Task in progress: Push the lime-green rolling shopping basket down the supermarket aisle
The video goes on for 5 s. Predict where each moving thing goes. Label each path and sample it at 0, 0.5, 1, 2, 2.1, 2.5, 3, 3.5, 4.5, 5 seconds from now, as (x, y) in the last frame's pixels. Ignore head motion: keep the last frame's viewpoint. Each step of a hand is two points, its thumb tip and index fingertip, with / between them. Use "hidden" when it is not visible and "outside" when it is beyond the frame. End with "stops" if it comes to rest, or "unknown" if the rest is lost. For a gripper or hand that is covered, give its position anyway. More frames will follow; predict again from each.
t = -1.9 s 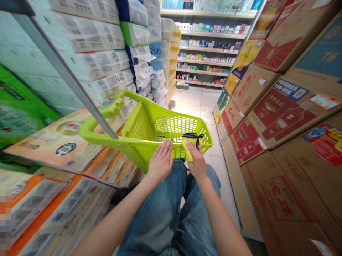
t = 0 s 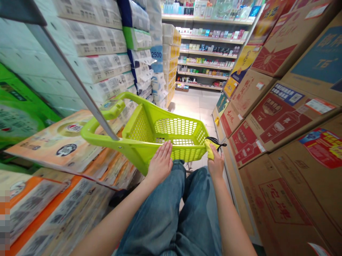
yellow cleaning cloth with black trim: (211, 148) (186, 148) (193, 148) (179, 148) (184, 148) (208, 148) (201, 147) (180, 147) (200, 148) (208, 147)
right hand: (211, 159)/(209, 143) (187, 161)/(181, 145) (190, 160)/(187, 143) (178, 160)/(174, 143) (186, 161)/(179, 145) (204, 158)/(205, 143) (202, 160)/(198, 144) (179, 160)/(175, 143) (202, 158)/(196, 144) (212, 154)/(205, 145)

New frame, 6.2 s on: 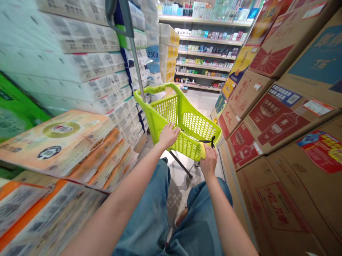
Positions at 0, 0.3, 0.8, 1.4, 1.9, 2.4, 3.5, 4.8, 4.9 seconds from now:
lime-green shopping cart: (177, 122) (179, 123) (174, 133) (173, 134) (170, 135) (170, 139) (167, 139) stops
yellow cleaning cloth with black trim: (205, 149) (182, 149) (178, 166) (192, 167) (189, 168) (189, 176) (181, 177) (173, 179) (187, 176)
left hand: (180, 130)/(179, 128) (179, 138)/(180, 135) (151, 143)/(156, 136) (157, 148)/(160, 138) (154, 151)/(156, 140) (154, 158)/(155, 147) (148, 181)/(151, 165) (145, 187)/(149, 170) (145, 187)/(149, 169)
right hand: (204, 156)/(202, 144) (182, 157)/(180, 143) (182, 176)/(174, 162) (194, 179)/(188, 163) (191, 181)/(188, 166) (191, 190)/(186, 174) (179, 194)/(174, 173) (177, 195)/(168, 178) (191, 193)/(183, 175)

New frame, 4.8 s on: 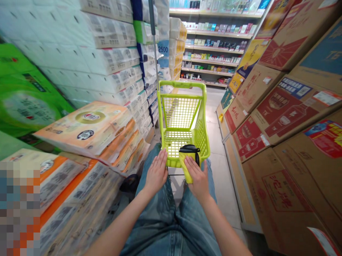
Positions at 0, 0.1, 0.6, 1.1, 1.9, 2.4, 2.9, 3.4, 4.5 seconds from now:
yellow cleaning cloth with black trim: (189, 161) (201, 159) (173, 160) (203, 159) (196, 160) (202, 159) (175, 161) (197, 159) (177, 161)
right hand: (192, 175)/(185, 159) (204, 173)/(198, 157) (171, 173)/(166, 156) (201, 173)/(198, 155) (193, 175)/(189, 155) (205, 175)/(198, 156) (173, 175)/(167, 158) (195, 174)/(192, 154) (178, 176)/(170, 160)

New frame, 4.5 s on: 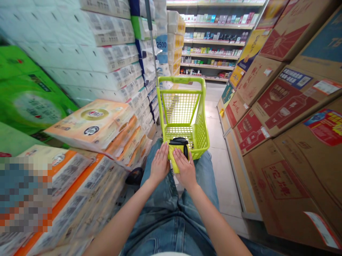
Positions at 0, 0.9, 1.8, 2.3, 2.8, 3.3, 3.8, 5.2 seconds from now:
yellow cleaning cloth with black trim: (178, 153) (192, 154) (203, 151) (175, 152) (203, 150) (189, 153) (177, 153) (205, 150)
right hand: (179, 168)/(172, 152) (195, 169)/(188, 152) (204, 164)/(199, 149) (171, 163)/(167, 148) (204, 164)/(199, 147) (190, 167)/(184, 151) (176, 165)/(171, 150) (205, 163)/(201, 146)

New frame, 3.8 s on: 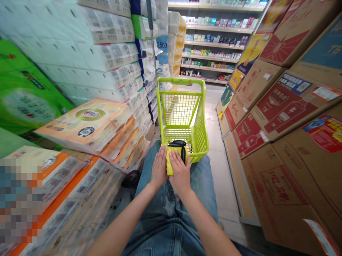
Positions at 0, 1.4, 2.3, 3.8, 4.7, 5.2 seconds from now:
yellow cleaning cloth with black trim: (175, 156) (204, 154) (196, 155) (204, 155) (200, 155) (187, 158)
right hand: (174, 169)/(169, 153) (204, 167)/(200, 150) (193, 168)/(190, 151) (204, 168)/(201, 151) (197, 168)/(194, 151) (190, 170)/(183, 155)

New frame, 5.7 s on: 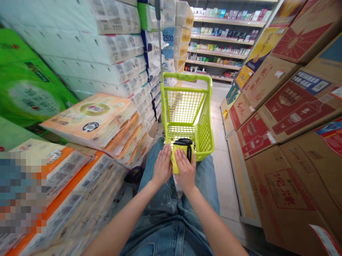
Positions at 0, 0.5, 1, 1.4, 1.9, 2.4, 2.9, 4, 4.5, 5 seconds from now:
yellow cleaning cloth with black trim: (181, 154) (210, 154) (180, 154) (209, 153) (194, 155) (179, 154) (208, 153) (180, 153) (212, 152) (179, 155)
right hand: (178, 167)/(174, 152) (211, 168)/(206, 153) (178, 165)/(172, 151) (208, 166)/(205, 150) (197, 167)/(189, 153) (176, 164)/(172, 150) (205, 165)/(202, 149) (176, 164)/(172, 150) (212, 166)/(207, 151) (176, 165)/(171, 151)

